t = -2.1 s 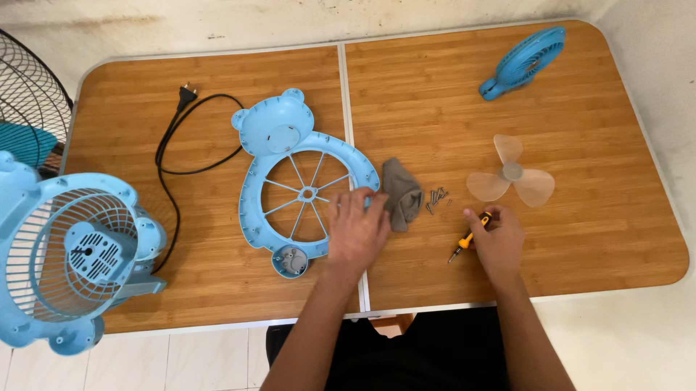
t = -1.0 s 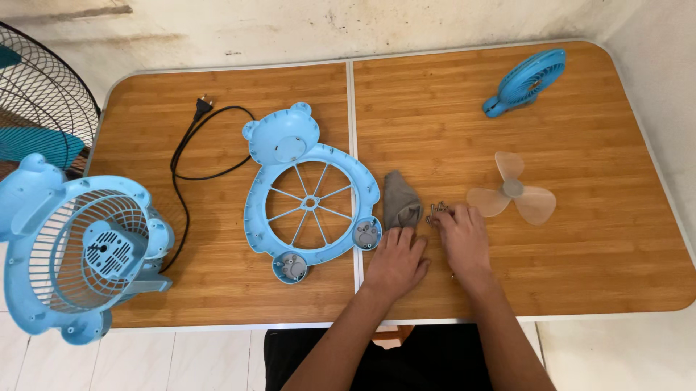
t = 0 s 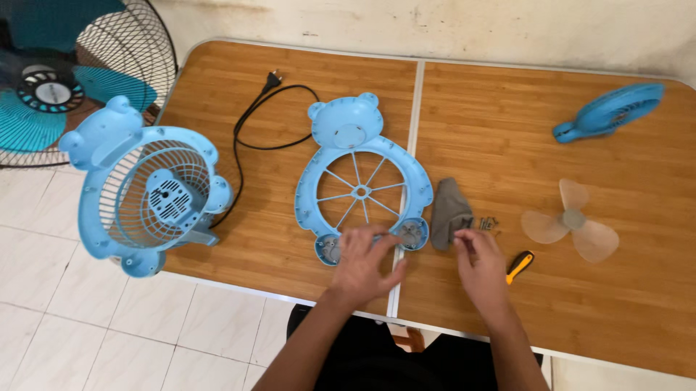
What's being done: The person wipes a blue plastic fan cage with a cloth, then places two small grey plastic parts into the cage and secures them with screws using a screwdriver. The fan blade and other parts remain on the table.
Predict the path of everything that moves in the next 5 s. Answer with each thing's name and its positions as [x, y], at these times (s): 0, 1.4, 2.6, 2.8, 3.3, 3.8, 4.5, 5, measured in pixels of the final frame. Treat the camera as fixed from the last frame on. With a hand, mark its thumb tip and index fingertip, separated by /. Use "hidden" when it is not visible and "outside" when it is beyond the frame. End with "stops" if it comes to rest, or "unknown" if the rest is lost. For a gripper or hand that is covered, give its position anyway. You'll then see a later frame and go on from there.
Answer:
black and yellow screwdriver: [515, 270] [515, 270] [515, 270] [515, 270] [517, 270] [446, 239] [356, 216] [351, 222]
small metal screw: [456, 237] [327, 229] hidden hidden hidden hidden hidden hidden
left hand: [402, 264]/[398, 240] [345, 258]/[326, 221] [363, 263]/[345, 230] [418, 281]/[411, 254] [496, 292]/[489, 277] [430, 264]/[426, 256] [345, 257]/[335, 237] [345, 257]/[334, 237]
right hand: [457, 241]/[458, 233] [336, 242]/[326, 223] [478, 243]/[492, 236] [519, 253]/[556, 252] [515, 261]/[529, 248] [438, 242]/[460, 208] [360, 223]/[367, 210] [353, 230]/[359, 215]

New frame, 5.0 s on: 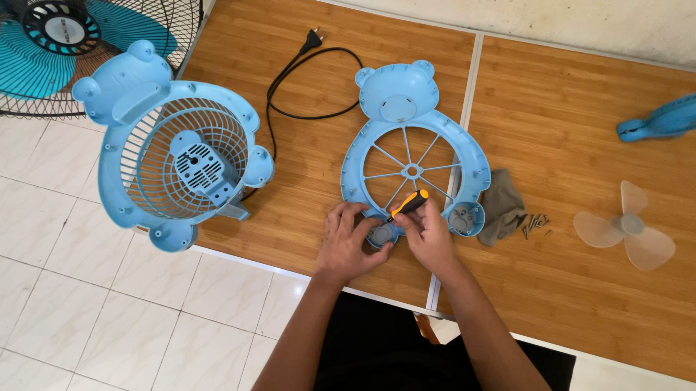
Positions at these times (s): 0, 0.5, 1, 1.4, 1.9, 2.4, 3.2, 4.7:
black and yellow screwdriver: [403, 210] [403, 210] [392, 214] [390, 211] [388, 210] [380, 217] stops
right hand: [398, 216]/[404, 201] [396, 220]/[403, 206] [383, 227]/[396, 192] [384, 222]/[390, 190] [384, 220]/[385, 187] [381, 221]/[376, 193] [379, 222]/[376, 196] [380, 220]/[376, 190]

